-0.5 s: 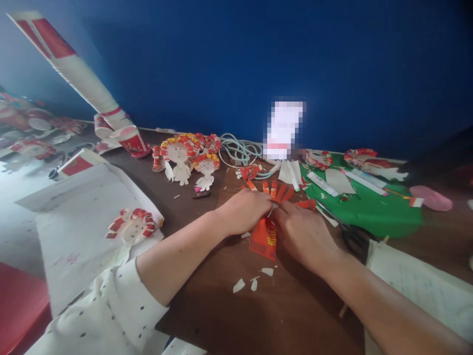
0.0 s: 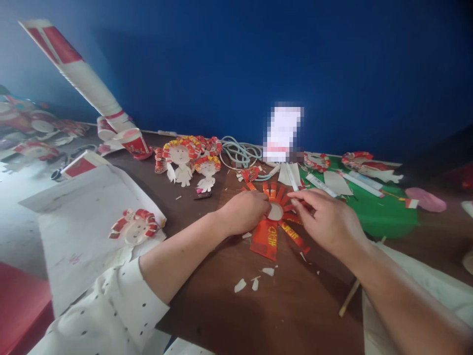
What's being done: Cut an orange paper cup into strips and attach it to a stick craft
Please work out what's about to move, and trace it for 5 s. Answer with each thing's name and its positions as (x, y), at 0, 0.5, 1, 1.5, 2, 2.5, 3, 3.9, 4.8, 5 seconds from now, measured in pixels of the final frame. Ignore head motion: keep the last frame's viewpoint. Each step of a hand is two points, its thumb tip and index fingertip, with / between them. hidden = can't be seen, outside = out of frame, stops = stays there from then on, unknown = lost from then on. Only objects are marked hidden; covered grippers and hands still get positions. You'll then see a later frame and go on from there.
left hand: (262, 213)/(264, 216) (265, 198)/(266, 202) (271, 205)/(271, 201) (270, 204)/(266, 206) (267, 204)/(268, 206) (263, 198)/(268, 193) (267, 206)/(266, 206) (264, 204)/(258, 201) (259, 212)/(257, 211) (262, 209)/(257, 208)
right hand: (294, 203)/(287, 197) (283, 214)/(279, 210) (276, 220)/(273, 218) (280, 205)/(279, 202) (278, 206)/(278, 208) (290, 196)/(286, 193) (277, 209)/(279, 209) (292, 201)/(295, 207) (275, 215)/(282, 220) (278, 211)/(285, 217)

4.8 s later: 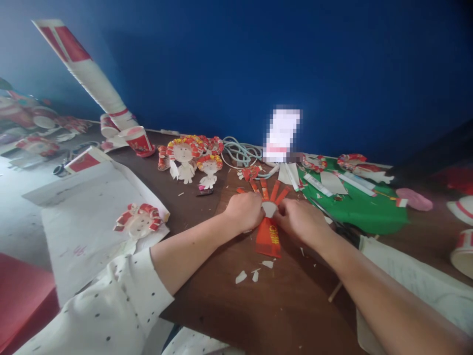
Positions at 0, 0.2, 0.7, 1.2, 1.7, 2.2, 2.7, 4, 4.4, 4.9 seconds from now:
left hand: (260, 209)/(257, 208) (262, 206)/(258, 205) (260, 207)/(261, 213) (261, 210)/(262, 215) (265, 194)/(261, 197) (266, 198)/(264, 200) (264, 200)/(267, 199) (266, 198)/(260, 201) (255, 178)/(251, 183) (258, 186)/(257, 189)
right hand: (275, 212)/(281, 217) (277, 208)/(284, 214) (282, 220)/(268, 213) (283, 220)/(271, 216) (285, 198)/(279, 194) (275, 201)/(274, 201) (275, 200)/(276, 201) (280, 222)/(266, 213) (285, 212)/(269, 205) (275, 219)/(258, 209)

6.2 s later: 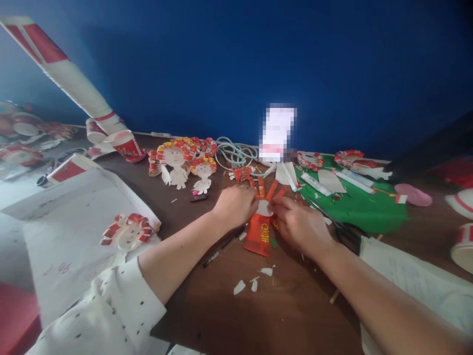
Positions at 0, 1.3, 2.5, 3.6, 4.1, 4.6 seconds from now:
orange paper cup cut into strips: (264, 208) (267, 212) (264, 214) (265, 200) (249, 175) (268, 185)
left hand: (256, 198)/(252, 199) (261, 214)/(260, 217) (253, 188)/(256, 189) (255, 194)/(252, 196) (261, 164)/(275, 169) unknown
right hand: (277, 214)/(269, 209) (271, 221)/(271, 219) (288, 208)/(279, 201) (301, 197)/(291, 182) (299, 185)/(282, 183) (295, 188)/(295, 185)

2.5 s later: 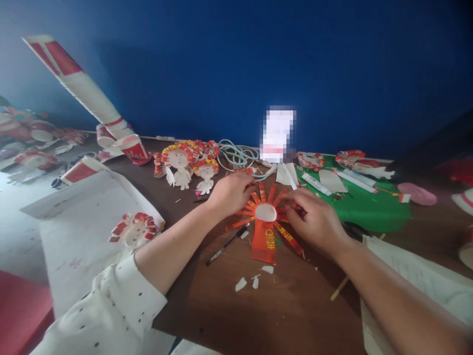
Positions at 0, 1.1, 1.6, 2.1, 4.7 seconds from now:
orange paper cup cut into strips: (265, 213) (267, 200) (249, 175) (269, 185) (253, 157)
thin wooden stick: (341, 286) (341, 286) (341, 286) (341, 286) (284, 201)
left hand: (254, 188)/(257, 190) (256, 194)/(254, 196) (260, 164)/(275, 168) unknown
right hand: (288, 208)/(280, 201) (300, 196)/(291, 181) (298, 184)/(282, 183) (295, 187)/(295, 185) (272, 175)/(272, 175)

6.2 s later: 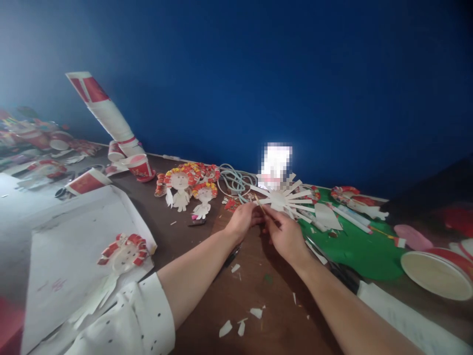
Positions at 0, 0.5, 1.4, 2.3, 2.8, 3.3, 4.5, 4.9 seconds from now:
orange paper cup cut into strips: (278, 200) (282, 200) (285, 200) (283, 203) (285, 206) (286, 208) (283, 207) (289, 200)
thin wooden stick: (260, 206) (262, 208) (262, 209) (262, 210) (261, 211) (261, 211) (277, 250) (280, 245)

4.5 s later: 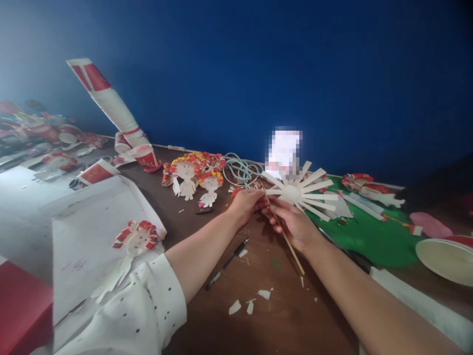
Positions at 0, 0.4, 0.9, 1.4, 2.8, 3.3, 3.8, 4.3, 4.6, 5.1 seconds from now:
orange paper cup cut into strips: (291, 194) (298, 187) (301, 184) (295, 191) (296, 199) (303, 189) (301, 190) (298, 188) (295, 189) (295, 190)
thin wooden stick: (285, 237) (288, 232) (299, 232) (301, 238) hidden (296, 233) (320, 244) (308, 245) stops
left hand: (267, 189)/(266, 195) (269, 191)/(268, 195) (269, 195)/(268, 198) (272, 196)/(269, 199) (267, 201)/(269, 201) (274, 197)/(268, 200) (278, 200)/(269, 201) (275, 202)/(266, 202) (274, 202)/(266, 201) (275, 197)/(271, 201)

